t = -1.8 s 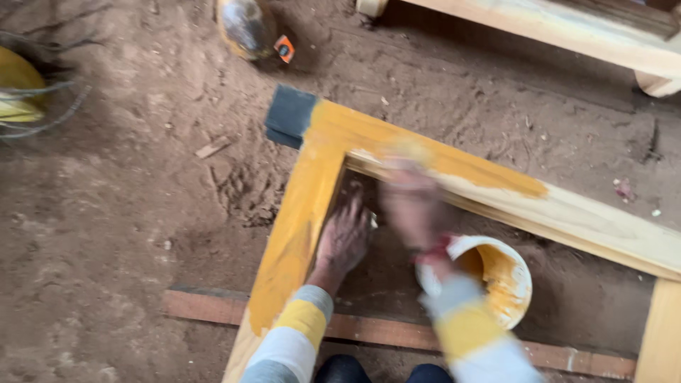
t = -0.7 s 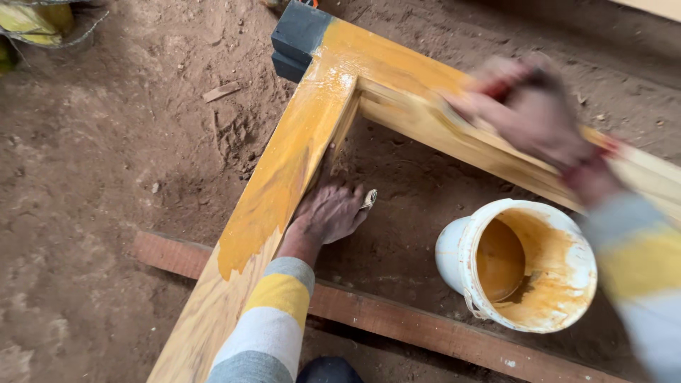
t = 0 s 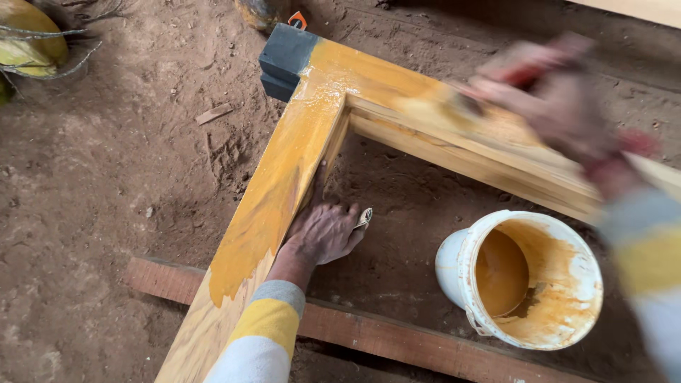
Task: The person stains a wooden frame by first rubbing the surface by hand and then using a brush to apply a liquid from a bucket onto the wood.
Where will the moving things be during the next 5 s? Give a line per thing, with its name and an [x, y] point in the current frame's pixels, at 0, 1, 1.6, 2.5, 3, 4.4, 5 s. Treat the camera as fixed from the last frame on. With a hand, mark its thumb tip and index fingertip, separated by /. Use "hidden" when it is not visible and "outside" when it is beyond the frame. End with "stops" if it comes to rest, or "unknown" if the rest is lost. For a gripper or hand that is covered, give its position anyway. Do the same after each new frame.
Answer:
red-handled paintbrush: [492, 87] [654, 165] [481, 54] [651, 150] [506, 118] [677, 185] outside
folded piece of sandpaper: [364, 219] [360, 214] [354, 214] [351, 205] stops
left hand: [361, 229]/[351, 212] [358, 226]/[348, 210] [357, 219]/[345, 209] [358, 211]/[349, 198] [357, 209]/[351, 188] [361, 208]/[349, 199] [357, 211]/[348, 198]
right hand: [485, 91]/[489, 90] [628, 143]/[628, 145] [493, 49]/[488, 59] [662, 135]/[659, 143] [512, 115]/[508, 122] [637, 164]/[637, 162] outside

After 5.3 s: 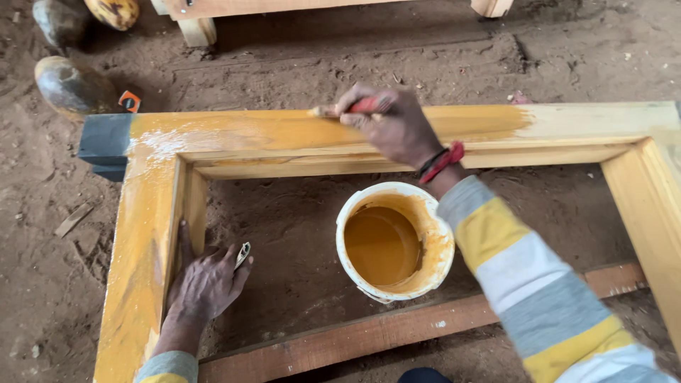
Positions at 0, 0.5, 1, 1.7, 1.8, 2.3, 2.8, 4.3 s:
red-handled paintbrush: [349, 109] [491, 117] [311, 120] [92, 99] [91, 139] outside [79, 232] [50, 248]
folded piece of sandpaper: [243, 254] [249, 251] [250, 256] [255, 256] [252, 258] [163, 355] outside outside
left hand: [249, 258]/[242, 249] [252, 258]/[241, 249] [254, 262]/[243, 256] [255, 268]/[241, 257] [253, 268]/[241, 261] outside/[255, 365] outside outside
right hand: [365, 122]/[357, 119] [472, 111]/[470, 115] [251, 95]/[251, 107] [89, 109]/[93, 114] [76, 136]/[81, 142] outside [64, 229]/[81, 232] [37, 250]/[43, 248]

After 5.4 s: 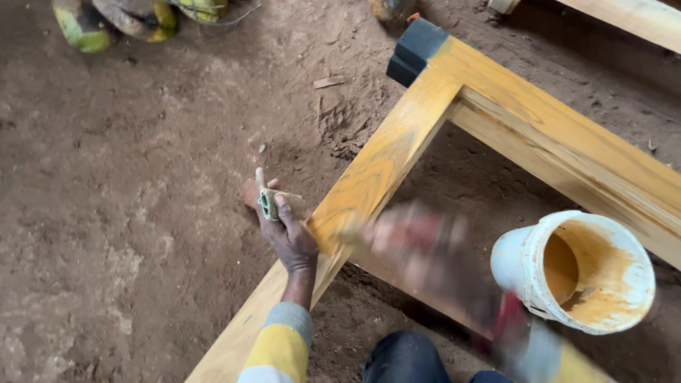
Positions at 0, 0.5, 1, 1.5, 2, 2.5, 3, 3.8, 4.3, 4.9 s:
red-handled paintbrush: [388, 231] [408, 153] [528, 11] [676, 162] [593, 276] [629, 289] [604, 296] outside [596, 299] [541, 301]
folded piece of sandpaper: [277, 204] [282, 202] [292, 202] [294, 205] [295, 211] [291, 213] [291, 215] [298, 208] [307, 219] [300, 191]
left hand: [278, 196]/[256, 173] [284, 195]/[262, 170] [290, 190]/[271, 164] [291, 193]/[273, 168] [294, 198]/[278, 173] [291, 201]/[276, 176] [298, 201]/[287, 174] [296, 199]/[276, 176] [317, 214]/[292, 184] [301, 181]/[279, 154]
right hand: [394, 212]/[393, 214] [418, 144]/[410, 143] outside/[532, 10] outside [579, 271]/[582, 268] [625, 290]/[628, 284] [609, 293]/[612, 304] outside [587, 301]/[590, 299] [557, 323]/[554, 316]

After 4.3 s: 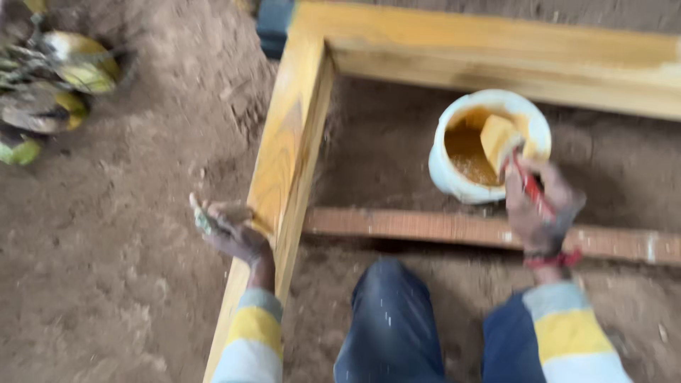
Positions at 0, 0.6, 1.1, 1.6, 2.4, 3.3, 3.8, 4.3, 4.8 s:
red-handled paintbrush: [518, 167] [471, 193] [372, 77] [362, 73] [366, 73] [322, 217] [377, 54] [324, 156] [342, 119]
folded piece of sandpaper: [220, 217] [219, 198] [217, 200] [216, 194] [212, 189] [209, 191] [212, 197] stops
left hand: [220, 209]/[197, 196] [210, 190]/[189, 178] [203, 188]/[184, 176] [202, 184]/[186, 173] [198, 181]/[191, 169] [196, 181]/[180, 168] [200, 186]/[185, 173] stops
right hand: [511, 173]/[514, 169] [491, 206]/[488, 202] [369, 83]/[376, 75] [356, 76]/[363, 70] [359, 78]/[362, 71] [325, 215]/[320, 209] [374, 53]/[378, 52] [328, 156]/[326, 152] [339, 121]/[341, 117]

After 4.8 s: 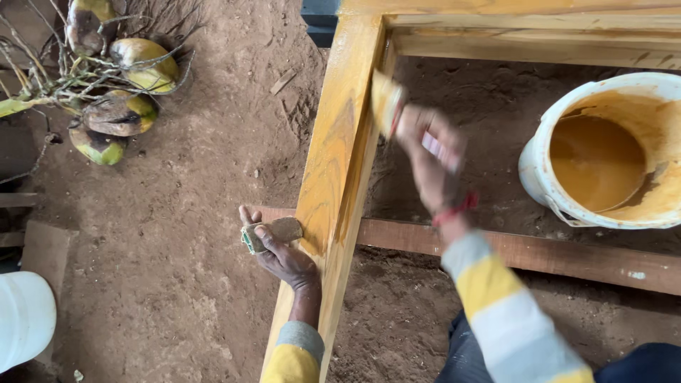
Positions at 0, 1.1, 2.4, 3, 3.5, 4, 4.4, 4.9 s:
red-handled paintbrush: [408, 120] [394, 276] [409, 271] [412, 290] [408, 205] [447, 80] [415, 237] [421, 104]
folded piece of sandpaper: [272, 234] [270, 238] [269, 243] [269, 241] [263, 234] [262, 236] [262, 231] [259, 228]
left hand: [258, 229]/[242, 209] [255, 232]/[237, 214] [253, 239]/[237, 218] [252, 236]/[235, 213] [247, 231]/[232, 210] [246, 230]/[231, 211] [243, 223]/[230, 204] [242, 222]/[229, 203]
right hand: [405, 125]/[407, 117] [403, 274]/[396, 267] [412, 254]/[402, 264] [411, 263]/[402, 270] [426, 192]/[414, 193] [455, 80]/[448, 83] [418, 218]/[405, 224] [445, 104]/[432, 112]

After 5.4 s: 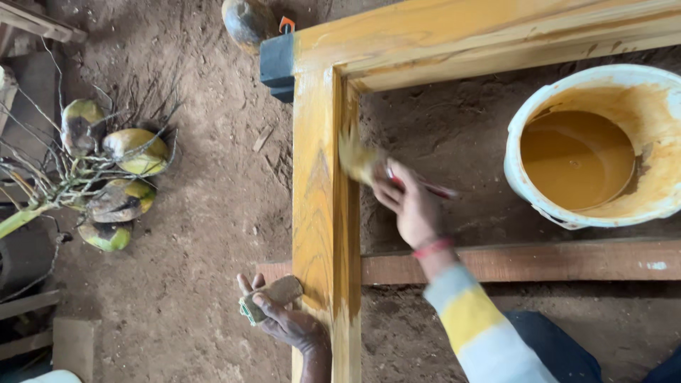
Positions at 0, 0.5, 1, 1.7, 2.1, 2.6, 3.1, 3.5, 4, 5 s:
red-handled paintbrush: [390, 173] [420, 137] [396, 127] [401, 122] [411, 149] [398, 234] [411, 102] [418, 286] [337, 147] outside
folded piece of sandpaper: [271, 298] [273, 303] [273, 297] [277, 299] [279, 298] [276, 294] [278, 298] [278, 300] [282, 300] outside
left hand: [254, 296]/[239, 279] [256, 293]/[242, 277] [257, 289]/[242, 273] [260, 288]/[246, 272] [260, 288]/[247, 272] [260, 290]/[246, 273] [264, 295]/[250, 277] [262, 297]/[248, 279] [270, 297]/[251, 282] outside
right hand: [408, 162]/[400, 161] [422, 123]/[416, 128] [406, 112]/[401, 119] [415, 107]/[408, 113] [429, 129]/[417, 136] [399, 222]/[397, 233] [413, 95]/[411, 102] [413, 266]/[410, 277] [321, 146]/[317, 148] outside

